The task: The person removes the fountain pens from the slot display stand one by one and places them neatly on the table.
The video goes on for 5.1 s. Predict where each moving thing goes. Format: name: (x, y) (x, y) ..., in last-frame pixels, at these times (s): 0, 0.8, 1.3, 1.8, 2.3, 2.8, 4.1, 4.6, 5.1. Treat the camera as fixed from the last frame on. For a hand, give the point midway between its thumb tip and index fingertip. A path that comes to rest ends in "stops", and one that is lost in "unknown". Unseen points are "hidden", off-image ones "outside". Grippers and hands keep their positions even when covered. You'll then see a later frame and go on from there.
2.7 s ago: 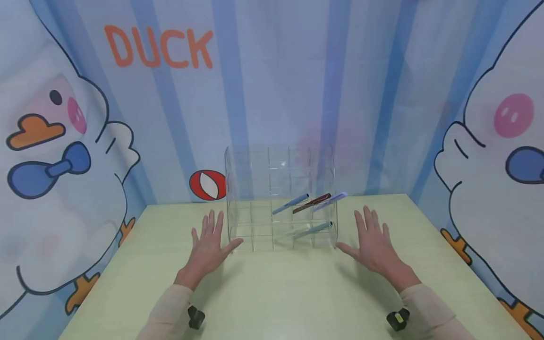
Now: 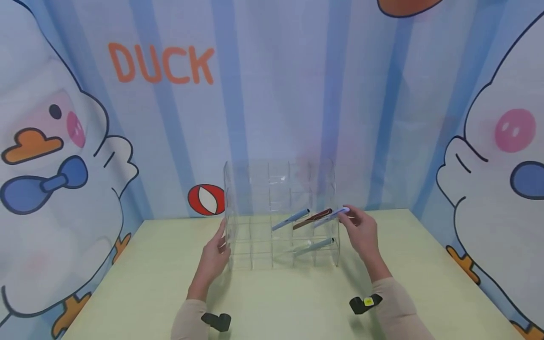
lavender fountain pen: (332, 216) (359, 202) (369, 203) (369, 210) (369, 213) (371, 214) (359, 216) (348, 221) (339, 226)
right hand: (334, 207) (360, 191) (376, 189) (376, 193) (375, 195) (376, 196) (365, 198) (354, 201) (344, 205)

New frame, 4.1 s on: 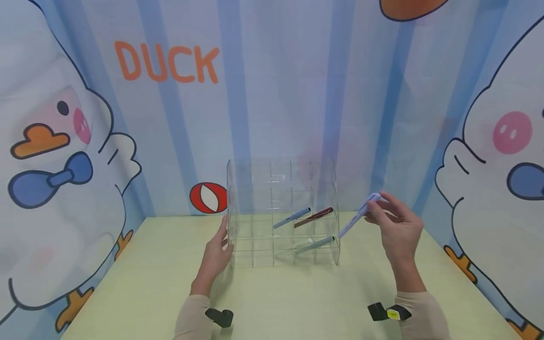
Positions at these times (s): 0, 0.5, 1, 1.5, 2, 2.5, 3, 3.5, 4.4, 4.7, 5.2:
lavender fountain pen: (360, 214) (349, 219) (340, 224) (329, 233) (323, 237) (314, 247) (311, 251) (311, 256) (301, 273) (296, 281) (293, 293)
right hand: (366, 197) (355, 200) (345, 204) (333, 209) (325, 213) (315, 218) (310, 222) (310, 226) (299, 240) (293, 248) (289, 258)

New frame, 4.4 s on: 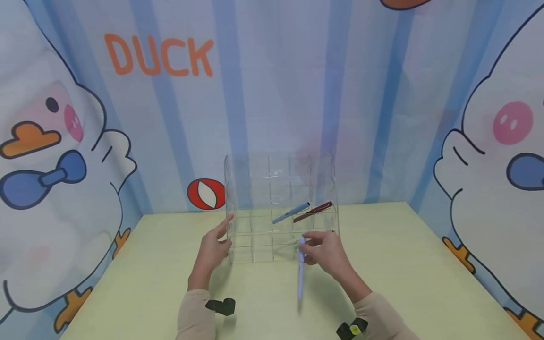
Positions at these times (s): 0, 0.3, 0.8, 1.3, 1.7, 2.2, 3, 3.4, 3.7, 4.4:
lavender fountain pen: (301, 268) (296, 276) (293, 288) (293, 296) (293, 300) (293, 303) stops
right hand: (298, 235) (293, 243) (289, 253) (287, 261) (287, 266) (286, 270) (286, 271) (286, 271) (286, 269) (291, 264)

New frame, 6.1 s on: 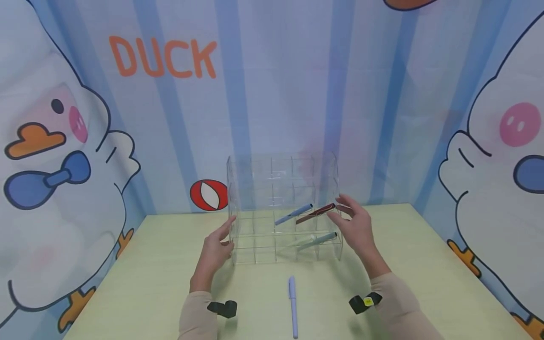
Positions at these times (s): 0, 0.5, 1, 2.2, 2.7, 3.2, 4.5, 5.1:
dark red fountain pen: (316, 213) (316, 214) (316, 213) (323, 207) (337, 204) (345, 202) (340, 220) (332, 237)
right hand: (329, 201) (321, 202) (319, 204) (327, 198) (343, 197) (353, 193) (346, 193) (329, 208)

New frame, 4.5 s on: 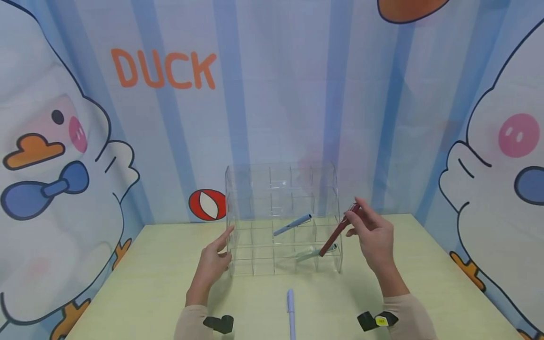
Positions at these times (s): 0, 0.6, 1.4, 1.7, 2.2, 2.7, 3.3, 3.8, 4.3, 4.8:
dark red fountain pen: (338, 230) (331, 248) (327, 276) (324, 282) (322, 291) (314, 304) (310, 313) (309, 315) (306, 317) (303, 318)
right hand: (344, 203) (328, 218) (321, 241) (317, 247) (313, 255) (308, 267) (304, 278) (303, 280) (300, 284) (298, 283)

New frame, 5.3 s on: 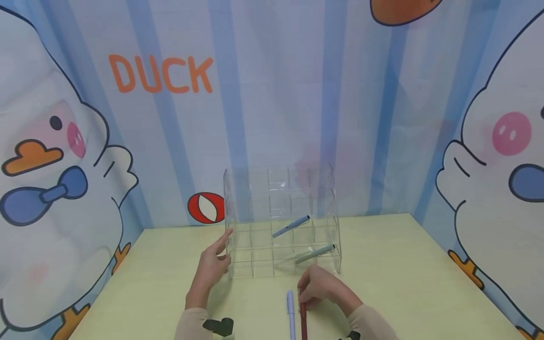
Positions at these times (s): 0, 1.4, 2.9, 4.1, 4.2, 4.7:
right hand: (297, 286) (295, 287) (295, 286) (302, 256) (303, 254) (303, 249)

